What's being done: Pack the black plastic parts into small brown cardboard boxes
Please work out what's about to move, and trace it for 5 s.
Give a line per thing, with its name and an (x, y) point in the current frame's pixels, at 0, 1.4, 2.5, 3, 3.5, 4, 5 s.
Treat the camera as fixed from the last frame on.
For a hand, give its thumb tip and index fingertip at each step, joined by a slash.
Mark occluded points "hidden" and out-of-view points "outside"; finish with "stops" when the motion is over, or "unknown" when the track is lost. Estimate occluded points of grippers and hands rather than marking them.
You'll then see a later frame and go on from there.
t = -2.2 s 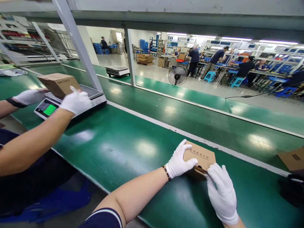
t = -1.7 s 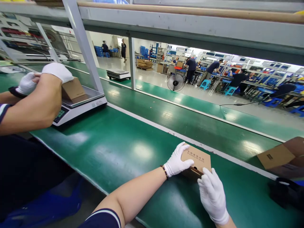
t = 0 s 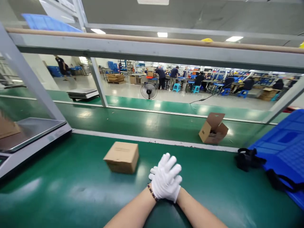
small brown cardboard box: (214, 130) (188, 127) (170, 162) (171, 167) (173, 164) (174, 163) (94, 162)
left hand: (172, 170)/(173, 161) (169, 161)/(170, 155) (167, 160)/(171, 152) (179, 184)/(173, 160) (175, 170)/(174, 160) (173, 167)/(167, 147) (168, 166)/(171, 158)
right hand: (161, 168)/(160, 164) (188, 129)/(189, 128) (183, 159)/(187, 148) (185, 179)/(183, 160) (187, 173)/(183, 165) (181, 175)/(177, 169) (151, 169)/(147, 161)

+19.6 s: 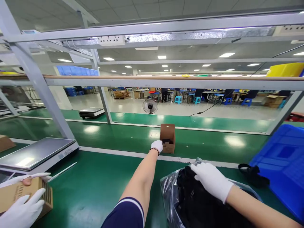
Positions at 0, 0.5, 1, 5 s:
small brown cardboard box: (167, 140) (145, 163) (115, 177) (7, 227)
clear plastic bag of black parts: (209, 203) (202, 196) (186, 193) (227, 206)
left hand: (164, 146)/(162, 144) (138, 173)/(138, 176) (136, 177)/(139, 168) (167, 158)/(165, 159)
right hand: (198, 175)/(195, 172) (190, 169)/(192, 175) (175, 156)/(176, 152) unknown

